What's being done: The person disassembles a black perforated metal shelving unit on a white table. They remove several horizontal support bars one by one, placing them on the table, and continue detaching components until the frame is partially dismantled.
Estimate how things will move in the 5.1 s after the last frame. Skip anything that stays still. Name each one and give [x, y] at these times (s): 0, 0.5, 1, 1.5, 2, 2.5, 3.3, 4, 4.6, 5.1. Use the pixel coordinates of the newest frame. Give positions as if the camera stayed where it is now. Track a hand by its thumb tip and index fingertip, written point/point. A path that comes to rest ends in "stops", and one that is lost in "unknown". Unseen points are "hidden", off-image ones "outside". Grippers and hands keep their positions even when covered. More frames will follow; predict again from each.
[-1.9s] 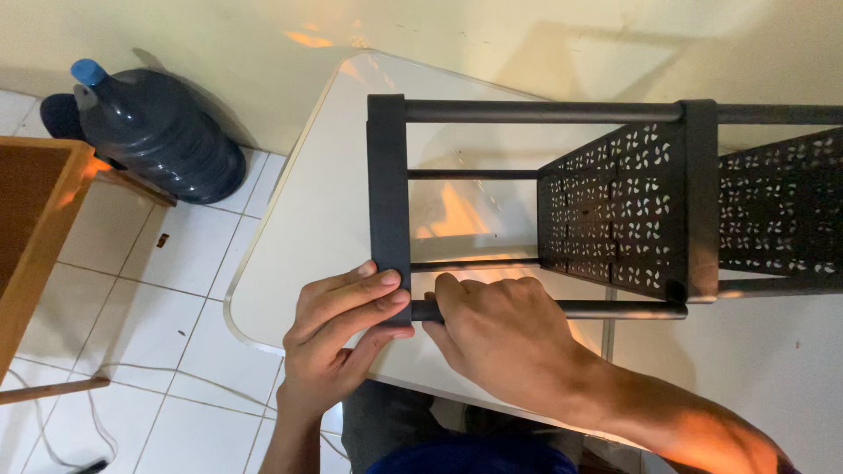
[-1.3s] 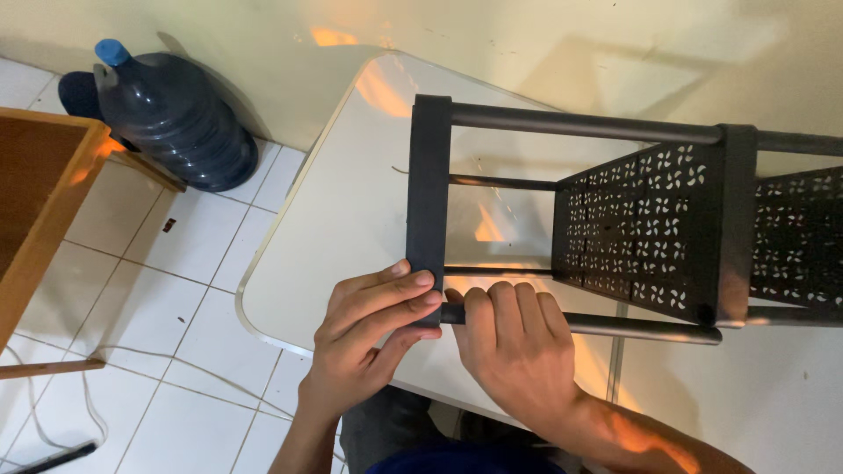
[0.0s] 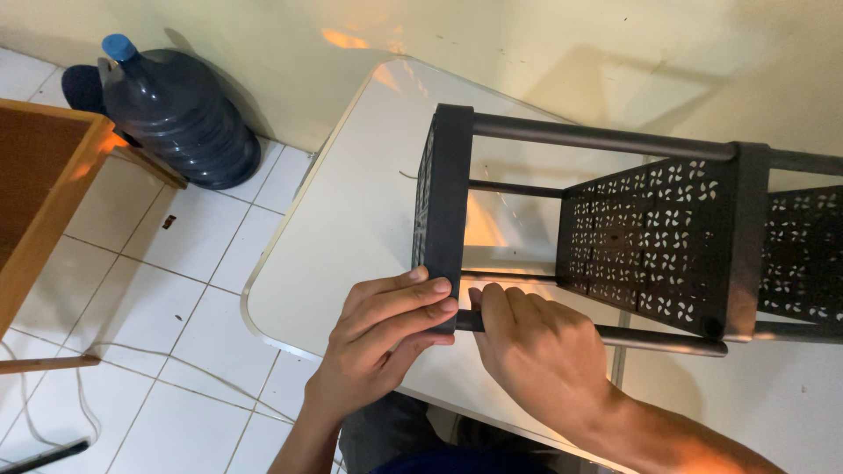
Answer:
black support bar: [591, 334] [591, 334] [588, 334] [591, 335] [585, 333] [592, 334] [592, 334] [585, 330] [576, 339] [562, 349]
right hand: [496, 312]/[500, 315] [481, 337]/[506, 329] [479, 338]/[494, 301] [485, 333]/[496, 316] [481, 339]/[494, 305] [487, 337]/[492, 307] [484, 335]/[490, 300] [481, 337]/[486, 297] [487, 326]/[495, 317] [488, 317]/[476, 330]

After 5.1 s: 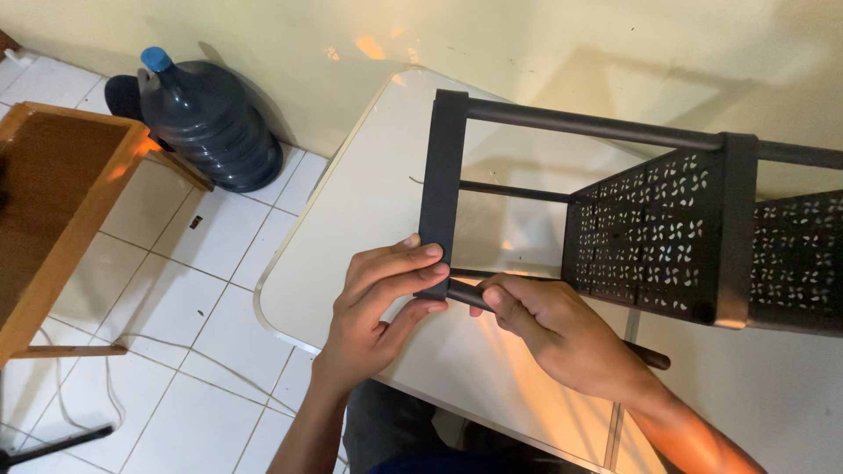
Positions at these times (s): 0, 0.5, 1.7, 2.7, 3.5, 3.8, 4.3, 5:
black perforated shelving unit: [648, 234] [649, 238] [629, 201] stops
black support bar: [558, 325] [556, 326] [494, 360] [474, 352] [466, 316] [471, 322] [463, 332] [463, 337]
left hand: [445, 308]/[442, 271] [442, 312]/[435, 280] [382, 375]/[377, 349] [328, 336]/[355, 322] [476, 342]/[476, 315] [485, 320]/[464, 326] [483, 294]/[459, 307] [399, 304]/[402, 300]
right hand: [487, 294]/[478, 310] [473, 321]/[475, 292] [476, 385]/[465, 343] [574, 362]/[571, 343] [459, 409]/[459, 382] [445, 420]/[457, 397] [437, 435]/[453, 413] [539, 386]/[539, 364]

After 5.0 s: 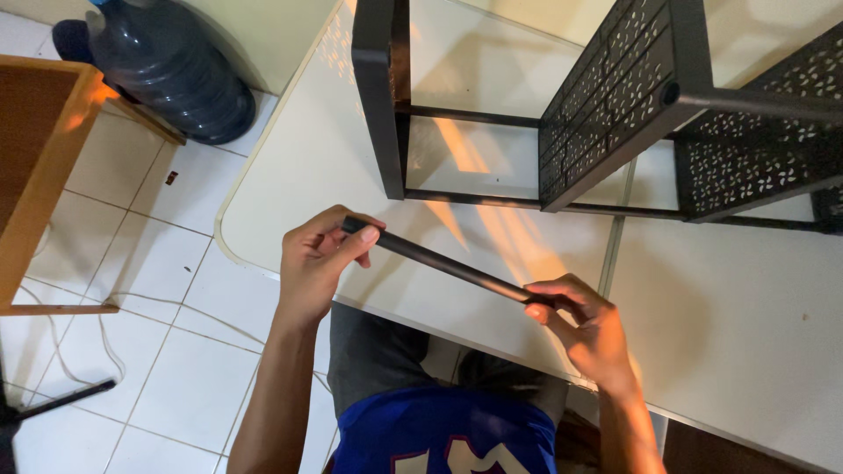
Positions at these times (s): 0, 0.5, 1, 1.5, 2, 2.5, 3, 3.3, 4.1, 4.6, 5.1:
black support bar: [448, 265] [448, 271] [487, 262] [473, 253] [473, 229] [535, 240] [704, 271] [788, 265] outside [756, 171] [756, 171]
left hand: [374, 230]/[378, 228] [372, 294]/[374, 289] [443, 361]/[446, 359] [468, 371]/[479, 365] [419, 338]/[431, 333] [400, 291]/[403, 281] [508, 316]/[509, 301] [535, 319]/[535, 302] [552, 321]/[558, 300] [532, 305]/[534, 290] [509, 264]/[511, 241]
right hand: [530, 312]/[529, 291] [557, 276]/[559, 257] [542, 196]/[547, 174] [471, 190]/[472, 167] [531, 181]/[537, 151] [614, 279]/[620, 257] [665, 317]/[687, 303] [645, 322]/[681, 307] [577, 328]/[607, 304] [575, 321]/[597, 296] [560, 290]/[587, 244]

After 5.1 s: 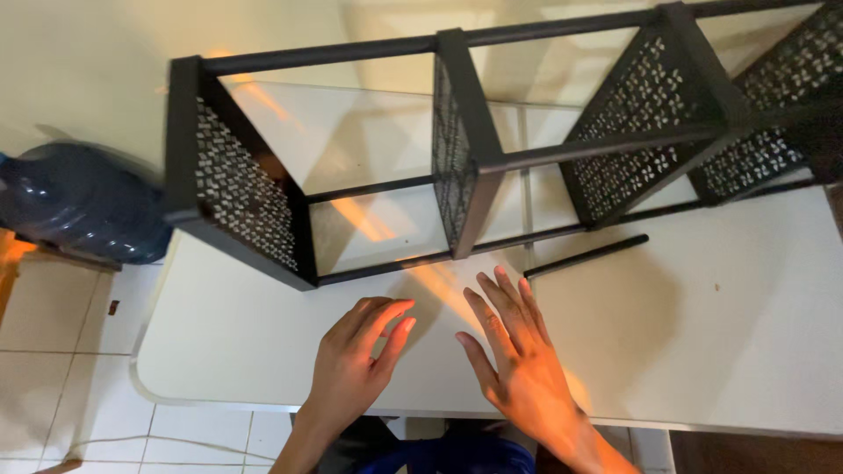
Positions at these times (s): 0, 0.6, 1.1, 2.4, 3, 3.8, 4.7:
black perforated shelving unit: [487, 151] [487, 151] [477, 151] [483, 185] [483, 201] [467, 219] [476, 222]
black support bar: [320, 55] [320, 55] [320, 55] [320, 55] [320, 55] [320, 55] [398, 346]
left hand: [409, 325]/[406, 303] [236, 230]/[212, 204] [223, 226]/[210, 185] [203, 323]/[217, 307] [232, 346]/[226, 344] [263, 362]/[210, 344] [290, 373]/[251, 336]
right hand: [464, 338]/[471, 292] [427, 243]/[428, 190] [454, 232]/[455, 188] [476, 281]/[480, 250] [452, 316]/[454, 294] [461, 327]/[455, 304] [322, 343]/[348, 350]

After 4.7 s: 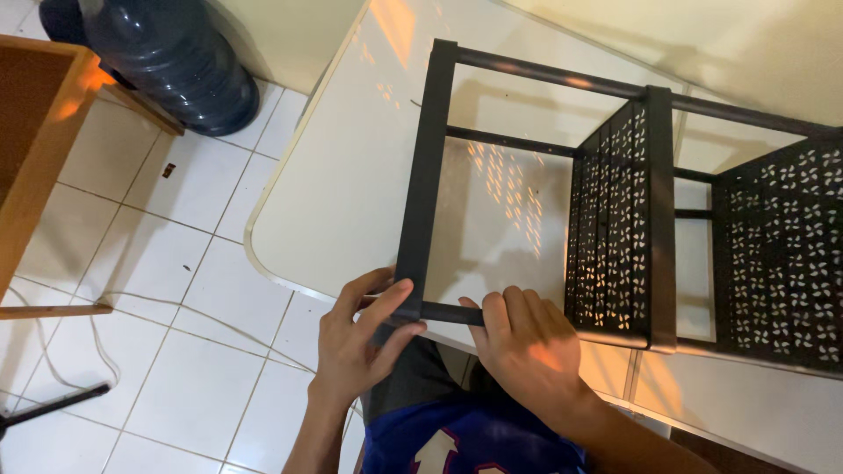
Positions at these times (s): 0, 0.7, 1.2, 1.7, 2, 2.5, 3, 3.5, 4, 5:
right hand: [464, 304]/[497, 319] [475, 335]/[493, 323] [459, 302]/[488, 315] [469, 328]/[492, 319] [459, 323]/[482, 309] [454, 300]/[492, 314] [463, 325]/[491, 313] [462, 309]/[474, 304] [461, 317]/[479, 301] [451, 292]/[479, 306]

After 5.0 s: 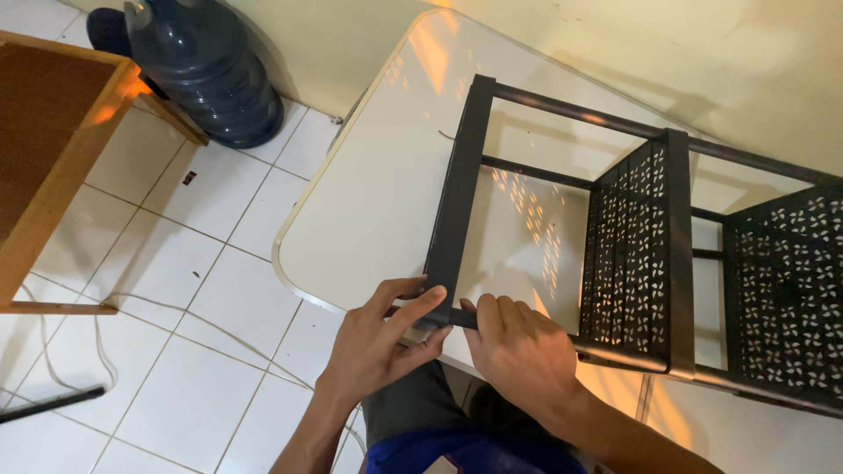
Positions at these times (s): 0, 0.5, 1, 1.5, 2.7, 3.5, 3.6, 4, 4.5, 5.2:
black support bar: [558, 341] [552, 335] [554, 334] [549, 344] [494, 321] [493, 327] [494, 327] [502, 325] [491, 327] [502, 325]
left hand: [448, 338]/[440, 287] [427, 307]/[411, 258] [439, 323]/[435, 271] [443, 329]/[445, 278] [526, 347]/[536, 309] [536, 350]/[516, 327] [535, 348]/[515, 328] [546, 353]/[554, 312] [536, 354]/[537, 318] [556, 356]/[568, 319]
right hand: [466, 312]/[493, 328] [470, 329]/[493, 320] [471, 327]/[490, 313] [466, 334]/[488, 330] [582, 340]/[645, 296] [580, 340]/[644, 300] [582, 340]/[644, 300] [580, 341]/[641, 298] [585, 334]/[643, 301] [577, 338]/[638, 298]

